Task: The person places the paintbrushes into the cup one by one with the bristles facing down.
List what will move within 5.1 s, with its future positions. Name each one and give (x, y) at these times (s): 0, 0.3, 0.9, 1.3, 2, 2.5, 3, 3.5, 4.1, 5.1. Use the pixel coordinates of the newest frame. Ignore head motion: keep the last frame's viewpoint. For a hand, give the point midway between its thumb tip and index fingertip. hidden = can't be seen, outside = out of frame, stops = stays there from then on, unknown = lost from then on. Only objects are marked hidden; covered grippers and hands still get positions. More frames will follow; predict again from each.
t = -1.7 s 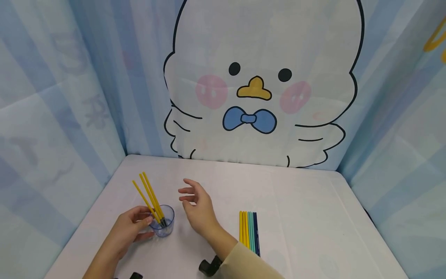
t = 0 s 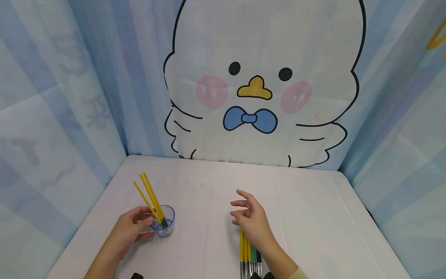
thin navy paintbrush: (260, 256) (260, 256) (260, 256) (260, 256) (260, 256) (256, 245) (259, 245) (260, 242) (251, 232) (226, 206)
right hand: (236, 200) (244, 203) (257, 214) (260, 221) (261, 228) (262, 229) (261, 228) (260, 226) (253, 217) (231, 190)

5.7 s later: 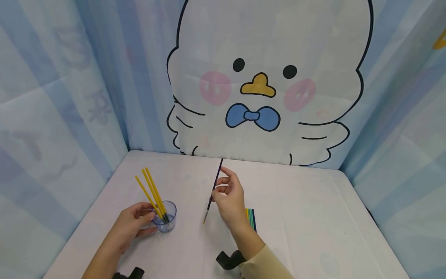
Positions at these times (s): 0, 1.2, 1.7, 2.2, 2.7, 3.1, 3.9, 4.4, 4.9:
thin navy paintbrush: (213, 192) (182, 190) (176, 195) (164, 198) stops
right hand: (218, 179) (187, 177) (179, 182) (177, 188) (182, 189) (189, 189) (216, 191) (233, 197) (248, 201)

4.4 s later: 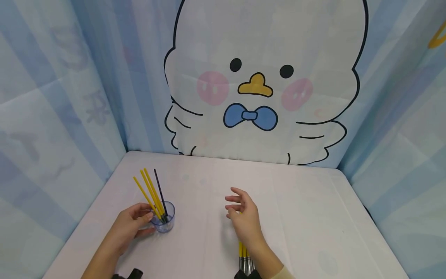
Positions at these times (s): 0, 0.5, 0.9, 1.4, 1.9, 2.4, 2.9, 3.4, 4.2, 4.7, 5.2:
navy paintbrush: (255, 243) (255, 243) (255, 243) (255, 243) (255, 243) (258, 244) (258, 245) (258, 242) (237, 223) (224, 215) (206, 207)
right hand: (231, 196) (246, 201) (255, 208) (258, 219) (257, 224) (258, 225) (257, 226) (256, 223) (239, 205) (227, 197) (212, 190)

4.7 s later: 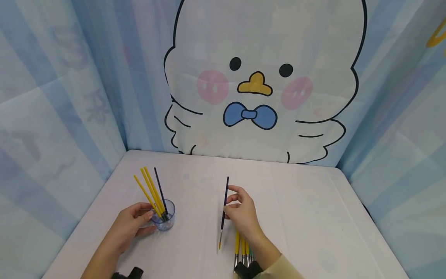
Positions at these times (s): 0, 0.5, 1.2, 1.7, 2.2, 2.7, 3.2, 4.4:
navy paintbrush: (224, 213) (206, 205) (190, 192) (180, 188) (174, 194) (170, 197) (159, 197) (159, 197)
right hand: (226, 195) (212, 188) (197, 178) (187, 175) (179, 180) (172, 183) (170, 185) (197, 184)

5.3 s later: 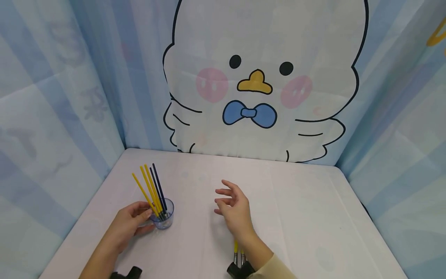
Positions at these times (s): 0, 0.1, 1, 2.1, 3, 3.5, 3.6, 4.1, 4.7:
right hand: (220, 190) (223, 190) (242, 197) (253, 218) (254, 221) (253, 221) (253, 220) (253, 219) (243, 216)

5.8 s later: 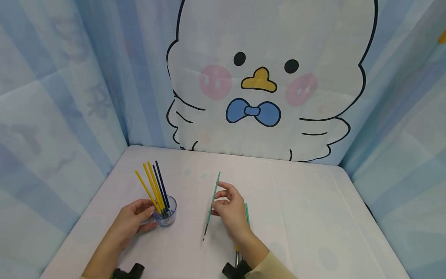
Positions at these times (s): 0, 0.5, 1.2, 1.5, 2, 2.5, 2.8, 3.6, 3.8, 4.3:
teal paintbrush: (211, 207) (196, 193) (183, 187) (178, 191) (173, 195) (168, 192) stops
right hand: (215, 192) (203, 179) (189, 175) (182, 179) (176, 184) (181, 186) (185, 188) (203, 191) (212, 193) (229, 194)

